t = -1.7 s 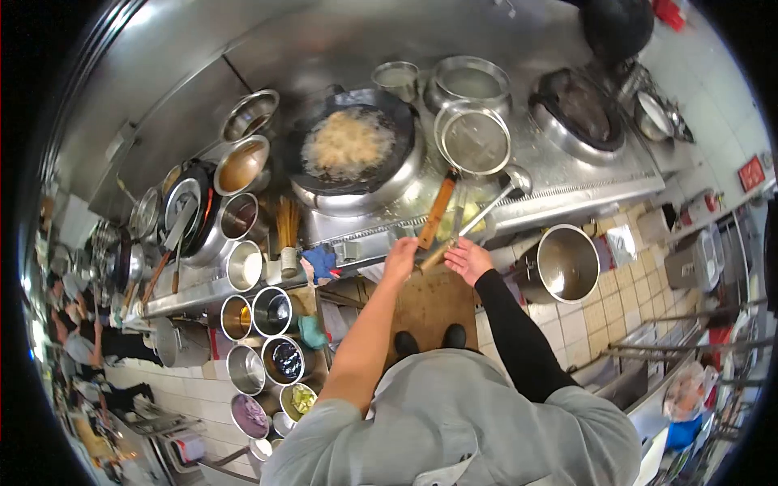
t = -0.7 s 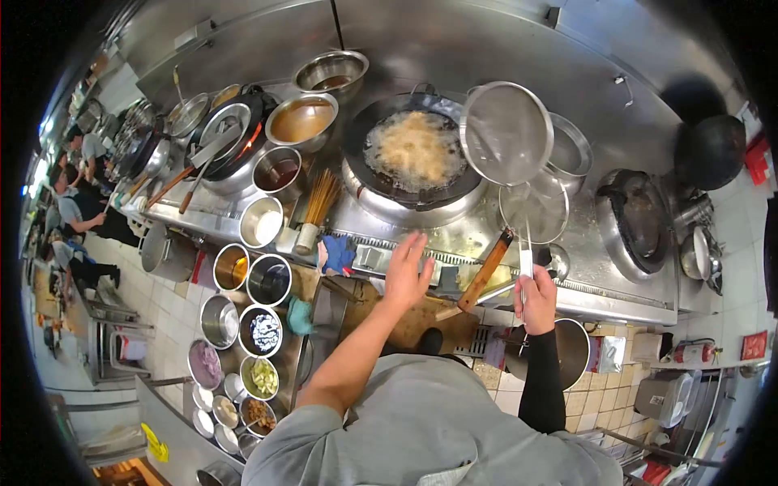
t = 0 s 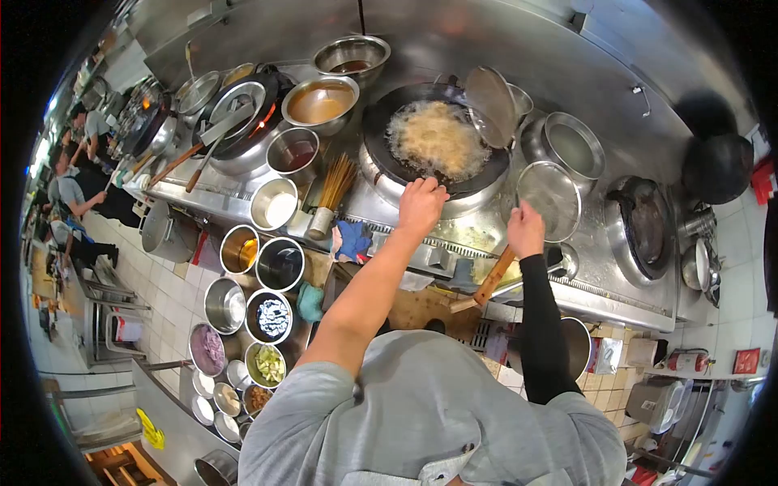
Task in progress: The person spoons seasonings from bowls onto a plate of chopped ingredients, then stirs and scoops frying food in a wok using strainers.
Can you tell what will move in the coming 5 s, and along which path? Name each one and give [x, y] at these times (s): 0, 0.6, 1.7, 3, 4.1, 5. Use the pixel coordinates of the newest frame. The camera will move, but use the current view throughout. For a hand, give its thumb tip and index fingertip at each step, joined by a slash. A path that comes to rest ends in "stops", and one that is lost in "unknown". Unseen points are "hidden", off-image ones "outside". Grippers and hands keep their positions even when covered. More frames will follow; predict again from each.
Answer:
fine mesh skimmer with metal handle: [490, 107] [455, 128] [445, 120] [473, 112] [502, 133] [495, 95]
white towel: [416, 282] [416, 282] [403, 284] [400, 292] [424, 285] [405, 294]
left hand: [448, 198]/[442, 196] [438, 195]/[434, 195] [385, 299]/[379, 298] [390, 315]/[383, 308] [447, 312]/[441, 287] [397, 305]/[396, 303]
right hand: [516, 210]/[519, 204] [480, 194]/[480, 192] [500, 222]/[503, 211] [505, 224]/[504, 218] [495, 224]/[495, 220] [511, 214]/[517, 201]

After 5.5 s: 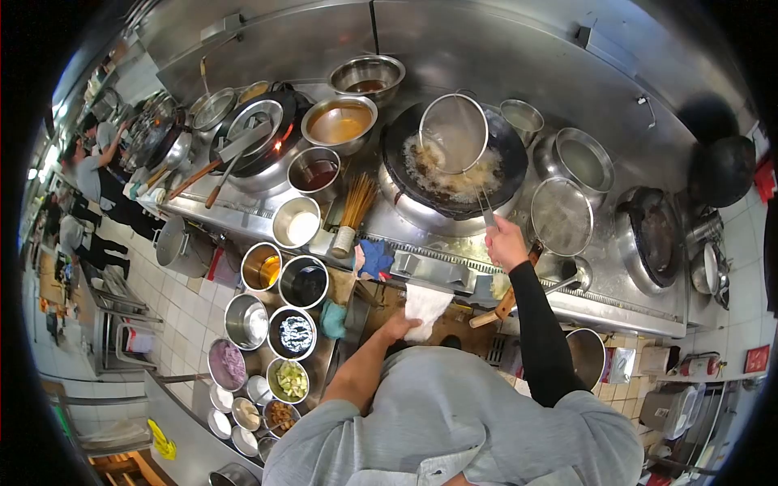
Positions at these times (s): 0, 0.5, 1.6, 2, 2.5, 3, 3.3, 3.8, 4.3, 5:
fine mesh skimmer with metal handle: [453, 134] [521, 131] [472, 152] [476, 151] [494, 135] [463, 138] [499, 122] [577, 194] [567, 225] [567, 224]
white towel: [424, 309] [419, 308] [421, 307] [420, 308] [420, 309] [416, 307] [414, 308] [406, 320] [419, 299] [420, 327]
left hand: [421, 321]/[422, 310] [410, 315]/[406, 316] [412, 321]/[407, 315] [410, 329]/[401, 326] [411, 326]/[399, 329] [405, 328]/[390, 329] [398, 328]/[385, 330] [380, 348]/[380, 352] [428, 275]/[426, 272] [437, 346]/[445, 349]
right hand: [489, 230]/[484, 217] [540, 231]/[545, 219] [518, 244]/[512, 235] [527, 247]/[525, 234] [529, 233]/[531, 222] [514, 249]/[516, 234] [524, 226]/[530, 214] [546, 279]/[546, 276] [539, 293]/[533, 291] [463, 352]/[463, 353]

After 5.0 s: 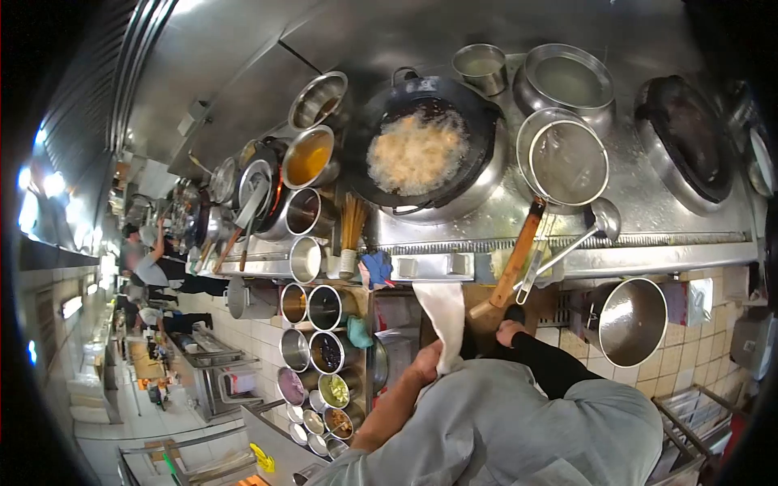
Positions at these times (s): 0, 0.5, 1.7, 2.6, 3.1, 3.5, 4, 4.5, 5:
white towel: [445, 318] [441, 317] [437, 298] [449, 280] stops
left hand: [447, 341]/[457, 341] [449, 353]/[447, 338] [417, 333]/[425, 338] [458, 383]/[459, 378] [439, 387]/[435, 386] [430, 389]/[424, 388] [432, 384]/[428, 384] [431, 386]/[428, 387] [423, 388]/[419, 391]
right hand: [500, 332]/[503, 332] [437, 344]/[430, 347] [480, 442]/[483, 442] [508, 451]/[506, 451] [522, 437]/[518, 440] [527, 418]/[525, 418] [520, 434]/[518, 433] [518, 432]/[515, 431] [518, 427]/[516, 427]

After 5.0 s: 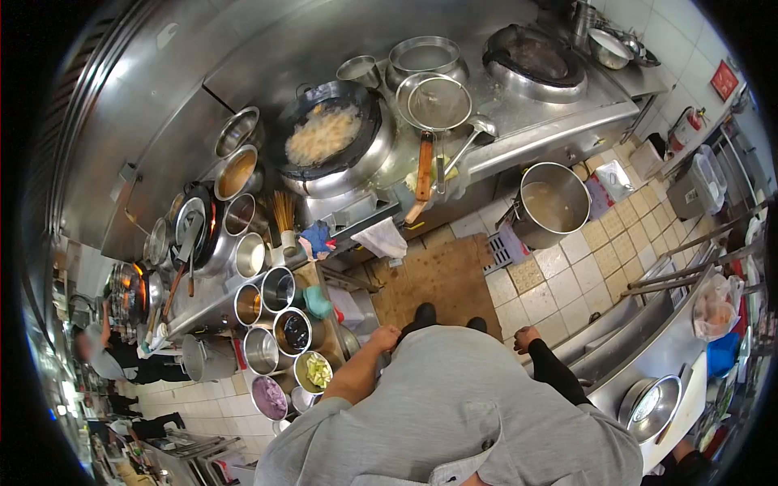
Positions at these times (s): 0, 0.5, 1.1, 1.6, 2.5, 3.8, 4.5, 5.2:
white towel: [382, 239] [382, 239] [382, 239] [385, 241] [374, 243] [390, 260] [382, 264] [384, 264]
left hand: [400, 333]/[398, 341] [401, 330]/[398, 334] [382, 299]/[377, 292] [364, 239]/[358, 240] [351, 239]/[353, 235] [402, 318]/[396, 312] [390, 306]/[385, 300] [397, 317]/[391, 312]
right hand: [514, 335]/[512, 337] [509, 344]/[512, 344] [513, 342]/[511, 345] [516, 362]/[516, 363] [503, 346]/[502, 347] [498, 348]/[504, 347] [502, 351]/[507, 350] [495, 342]/[501, 344]

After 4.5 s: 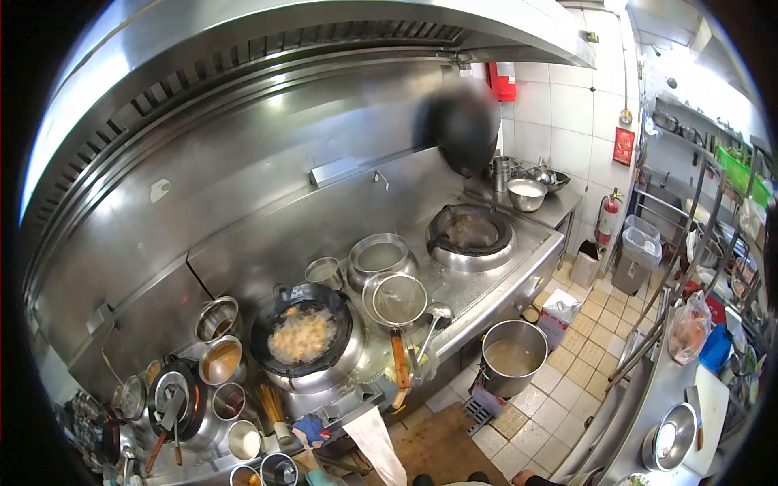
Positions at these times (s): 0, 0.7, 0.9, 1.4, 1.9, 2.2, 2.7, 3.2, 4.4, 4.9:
fine mesh skimmer with metal handle: [399, 299] [399, 299] [399, 299] [399, 299] [399, 299] [399, 299] [399, 299] [399, 299] [398, 280] [379, 242]
white towel: [374, 446] [377, 446] [378, 448] [377, 444] [377, 443] [376, 443] [375, 440] [363, 422] stops
left hand: [392, 479]/[385, 475] outside/[394, 484] outside [405, 479]/[397, 485] [404, 478]/[397, 483] [403, 482]/[393, 485] [389, 481]/[385, 481] [395, 405]/[392, 402] [394, 366]/[397, 370] [390, 375]/[393, 380]
right hand: [510, 485]/[514, 483] [501, 481]/[507, 481] outside/[511, 484] [510, 479]/[511, 481] [509, 482]/[509, 482] [505, 479]/[504, 481] [496, 472]/[494, 473] [441, 414]/[440, 415] [420, 304]/[413, 310] [407, 287]/[408, 286]

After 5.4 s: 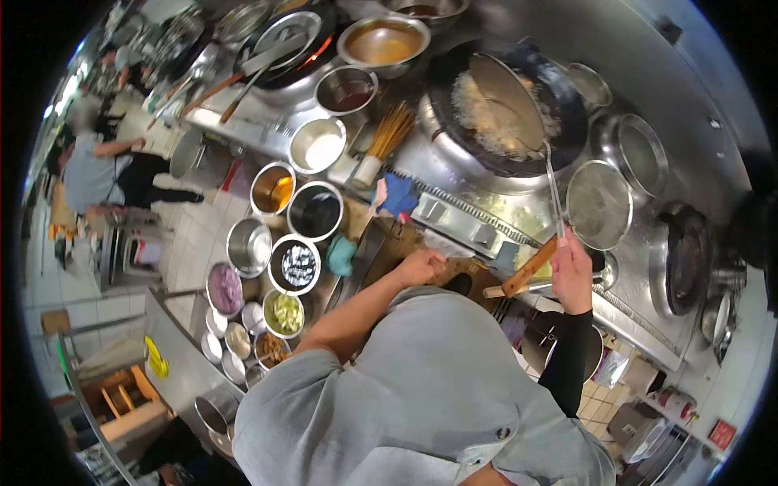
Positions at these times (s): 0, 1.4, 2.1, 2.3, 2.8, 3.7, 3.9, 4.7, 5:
fine mesh skimmer with metal handle: [507, 102] [523, 90] [571, 100] [558, 107] [547, 120] [559, 112] [557, 109] [611, 89] [594, 73]
teal cloth: [340, 255] [361, 247] [359, 295] [358, 297] [360, 290] [360, 289] [360, 292] [361, 286] [356, 295]
left hand: [442, 269]/[443, 264] [368, 259]/[349, 235] [367, 294]/[351, 284] [366, 298]/[349, 290] [369, 292]/[350, 285] [372, 292]/[353, 282] [371, 294]/[352, 285] [372, 289]/[350, 281] [367, 298]/[347, 292]
right hand: [562, 241]/[560, 227] [564, 203]/[563, 197] [577, 198]/[577, 192] [565, 203]/[560, 197] [566, 224]/[559, 219] [576, 223]/[574, 215] [574, 221]/[574, 214] [622, 174]/[618, 174] [601, 183]/[601, 174]

